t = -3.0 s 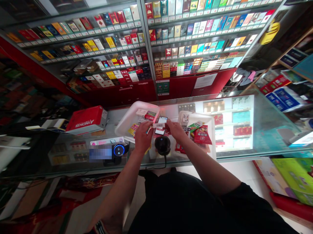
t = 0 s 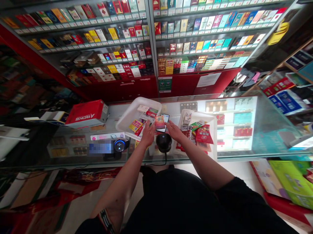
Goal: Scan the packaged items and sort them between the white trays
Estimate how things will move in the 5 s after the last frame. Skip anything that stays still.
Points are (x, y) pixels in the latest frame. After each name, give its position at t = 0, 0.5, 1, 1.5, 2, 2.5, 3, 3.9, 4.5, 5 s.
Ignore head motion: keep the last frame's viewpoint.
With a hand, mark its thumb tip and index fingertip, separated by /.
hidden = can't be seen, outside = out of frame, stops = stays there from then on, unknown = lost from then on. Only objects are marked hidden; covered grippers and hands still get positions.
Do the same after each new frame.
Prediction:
orange-red snack pouch: (159, 122) (160, 122) (166, 119) (186, 126) (202, 132) (202, 135) (200, 133) (202, 136) stops
left hand: (155, 125)/(155, 122) (156, 128)/(156, 123) (162, 122)/(162, 117) (184, 133)/(182, 123) (200, 141)/(198, 131) (205, 149)/(204, 140) (186, 143)/(189, 135) (143, 117)/(144, 113) (146, 115)/(146, 114) (146, 113)/(146, 114)
right hand: (165, 122)/(160, 125) (166, 122)/(161, 124) (174, 120)/(168, 123) (196, 126)/(187, 128) (214, 134)/(208, 139) (214, 136)/(208, 137) (200, 129)/(196, 129) (152, 107)/(150, 112) unknown

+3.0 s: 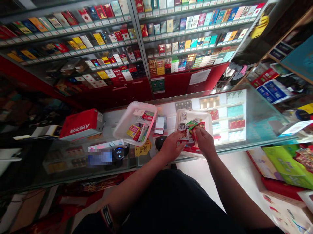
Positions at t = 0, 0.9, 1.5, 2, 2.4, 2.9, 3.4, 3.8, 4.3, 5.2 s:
red sausage stick: (147, 117) (147, 117) (144, 115) (143, 115) (142, 116) (142, 119) (141, 119) (146, 120) (155, 125) (164, 129)
left hand: (184, 143)/(186, 135) (140, 122)/(140, 118) (143, 119)/(143, 118) (142, 117)/(142, 118) (141, 116)/(141, 116) (142, 117)/(143, 120) (140, 122)/(140, 121) (141, 122)/(140, 122) (149, 126)/(148, 124) (158, 129)/(157, 128)
right hand: (196, 128)/(193, 128) (147, 111)/(147, 117) unknown

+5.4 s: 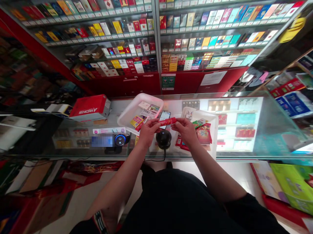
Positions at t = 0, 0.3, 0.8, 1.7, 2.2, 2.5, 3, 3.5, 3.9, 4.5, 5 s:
red sausage stick: (167, 122) (167, 121) (168, 120) (168, 118) (165, 124) (166, 123) (175, 120) (193, 130) (194, 135) stops
left hand: (162, 123)/(160, 120) (164, 124)/(162, 119) (161, 120)/(162, 119) (162, 126)/(161, 118) (158, 129)/(159, 123) (158, 130)/(159, 123) (171, 132)/(168, 119) (196, 155)/(191, 134) (191, 152)/(187, 132) (148, 120)/(146, 114) (144, 123)/(142, 124)
right hand: (175, 122)/(175, 120) (175, 120)/(177, 121) (175, 120)/(175, 120) (176, 124)/(174, 118) (176, 128)/(173, 123) (175, 128)/(173, 123) (186, 125)/(183, 120) (206, 127)/(199, 125) (201, 125)/(195, 124) (162, 109)/(159, 113) (149, 115)/(148, 114)

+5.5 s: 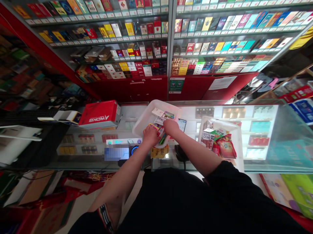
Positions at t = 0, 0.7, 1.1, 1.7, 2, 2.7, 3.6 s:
slim white snack packet with red print: (161, 131) (168, 134) (174, 134) (175, 135) (177, 135) (189, 133) (213, 148)
left hand: (159, 137)/(158, 135) (159, 134)/(159, 135) (165, 136)/(166, 137) (166, 134)/(167, 135) (167, 134)/(168, 135) (179, 132)/(180, 133) (216, 164)/(214, 165)
right hand: (167, 127)/(165, 126) (179, 129)/(176, 131) (185, 132)/(183, 133) (187, 134)/(185, 135) (189, 134)/(186, 135) (203, 133)/(200, 134) (224, 141)/(222, 141)

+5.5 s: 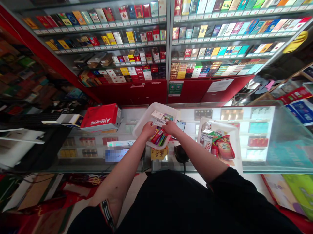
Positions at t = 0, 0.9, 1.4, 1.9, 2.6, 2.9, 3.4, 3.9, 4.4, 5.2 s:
white and dark red snack pouch with black lettering: (159, 123) (160, 121) (166, 119) (179, 129) (191, 135) (192, 136) (193, 135) (191, 132) (189, 135) (200, 135)
left hand: (156, 125)/(154, 123) (161, 118)/(158, 122) (156, 122)/(155, 127) (171, 133)/(168, 133) (186, 138)/(182, 137) (187, 139)/(185, 139) (186, 136)/(182, 131) (182, 134)/(180, 135) (178, 137)/(178, 139) (188, 138)/(189, 139)

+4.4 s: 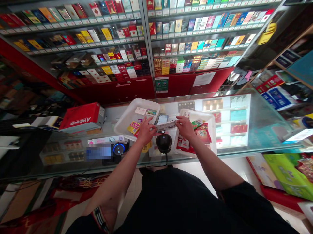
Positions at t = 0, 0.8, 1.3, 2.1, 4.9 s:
white and dark red snack pouch with black lettering: (166, 125) (174, 125) (192, 132) (196, 135) (186, 136)
left hand: (156, 129)/(157, 131) (164, 128)/(165, 129) (185, 139)/(187, 140) (191, 142)/(190, 143) (131, 110)/(132, 109)
right hand: (176, 123)/(175, 125) (185, 122)/(182, 123) (199, 126)/(195, 124) (202, 122)/(201, 124) unknown

